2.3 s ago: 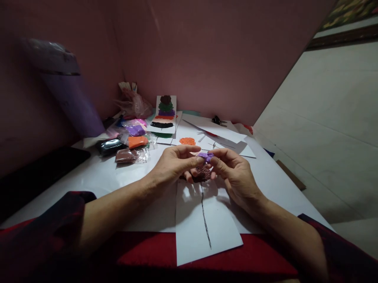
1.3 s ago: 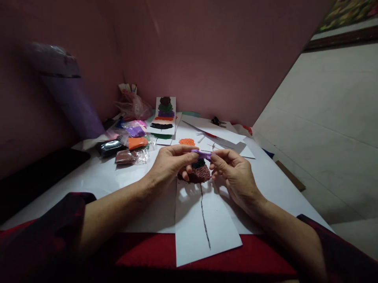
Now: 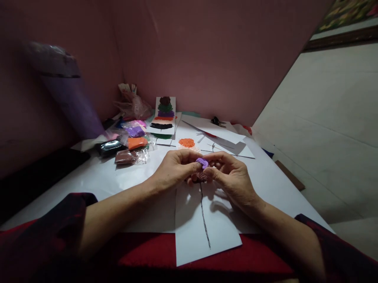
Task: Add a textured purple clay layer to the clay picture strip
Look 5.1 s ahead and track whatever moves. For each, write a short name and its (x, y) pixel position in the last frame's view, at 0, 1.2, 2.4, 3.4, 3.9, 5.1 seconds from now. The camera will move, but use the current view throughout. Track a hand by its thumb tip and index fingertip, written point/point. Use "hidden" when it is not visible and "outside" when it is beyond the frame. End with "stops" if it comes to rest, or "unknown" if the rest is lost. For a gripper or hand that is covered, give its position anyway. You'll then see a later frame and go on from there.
right hand: (201, 168)/(204, 159) (210, 157)/(203, 159) (203, 167)/(204, 160) (203, 165)/(203, 160) (202, 166)/(204, 165) (204, 167)/(204, 162)

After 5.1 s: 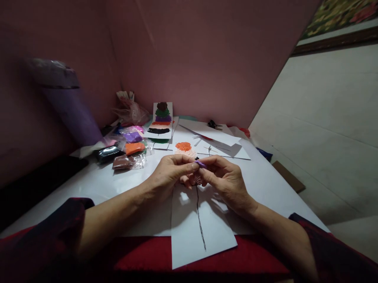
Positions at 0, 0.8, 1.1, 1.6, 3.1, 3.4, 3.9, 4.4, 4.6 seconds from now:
purple clay lump: (201, 164) (196, 160) (196, 160) (199, 167) (196, 161) (209, 158) (210, 158) (207, 162) (203, 165)
left hand: (203, 165)/(199, 168) (195, 158)/(193, 157) (193, 156)/(192, 156) (204, 169)/(199, 161) (193, 157)/(199, 160) (189, 147)/(205, 158) (195, 169)/(198, 153) stops
right hand: (198, 170)/(198, 164) (200, 163)/(196, 159) (202, 163)/(202, 162) (199, 163)/(202, 166) (199, 164)/(201, 160) (206, 157)/(209, 156) (209, 161)/(210, 155) (204, 164)/(204, 160) (203, 168)/(202, 165)

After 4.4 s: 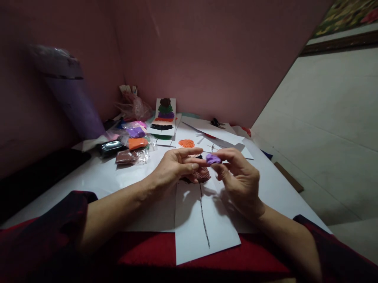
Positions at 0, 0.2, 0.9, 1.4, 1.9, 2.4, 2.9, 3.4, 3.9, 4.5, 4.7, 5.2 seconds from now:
purple clay lump: (213, 160) (209, 162) (193, 152) (188, 144) (191, 146) (197, 155) (195, 152) (199, 155) (199, 154) (212, 171) (204, 160) (201, 158)
left hand: (202, 166)/(203, 149) (203, 166)/(204, 151) (198, 149)/(195, 147) (195, 144)/(192, 140) (197, 145)/(196, 142) (196, 154)/(201, 149) (196, 146)/(199, 147) (204, 155)/(203, 150) (204, 157)/(204, 153) (210, 169)/(220, 170) (208, 162)/(214, 156) (199, 155)/(209, 150)
right hand: (210, 162)/(210, 157) (209, 165)/(207, 162) (207, 166)/(205, 149) (214, 174)/(199, 154) (224, 164)/(208, 151) (217, 166)/(206, 153) (227, 161)/(228, 160) (226, 155)/(230, 161) (224, 160)/(229, 165) (221, 160)/(225, 164) (223, 159)/(227, 163) (224, 158)/(228, 162)

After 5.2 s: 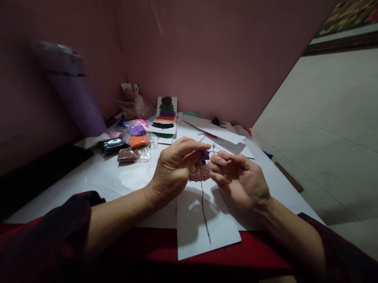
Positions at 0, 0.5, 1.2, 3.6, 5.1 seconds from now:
purple clay lump: (204, 156) (201, 155) (212, 167) hidden hidden
left hand: (202, 153)/(212, 148) (208, 159)/(205, 143) (215, 167)/(219, 166) (65, 173)/(61, 158) (127, 184)/(139, 156)
right hand: (227, 157)/(231, 160) (227, 158)/(231, 163) (226, 158)/(229, 163) (210, 166)/(210, 171) (208, 172)/(209, 177)

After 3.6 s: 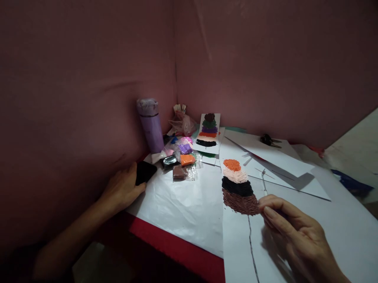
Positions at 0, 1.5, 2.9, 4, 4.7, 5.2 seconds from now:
purple clay lump: hidden hidden (275, 214) hidden (259, 188) (261, 185)
left hand: (146, 181)/(142, 168) (185, 203)/(194, 181) (188, 223)/(188, 200) (289, 196)/(280, 203) (266, 182)/(259, 183) (271, 188)/(262, 181)
right hand: (264, 209)/(264, 213) (263, 215)/(263, 220) (259, 212)/(257, 202) (267, 194)/(269, 183) (260, 192)/(261, 185) (267, 193)/(268, 184)

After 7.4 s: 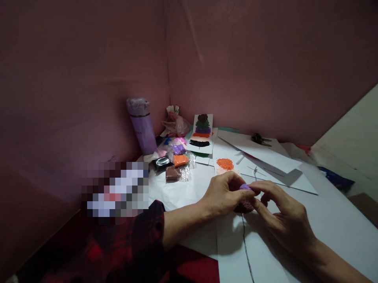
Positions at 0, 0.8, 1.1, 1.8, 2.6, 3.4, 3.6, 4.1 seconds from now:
left hand: (261, 191)/(247, 187) (254, 186)/(248, 188) (253, 185)/(247, 186) (258, 183)/(249, 181) (251, 185)/(247, 177) (257, 184)/(249, 185) (253, 176)/(248, 177) (252, 181)/(246, 178)

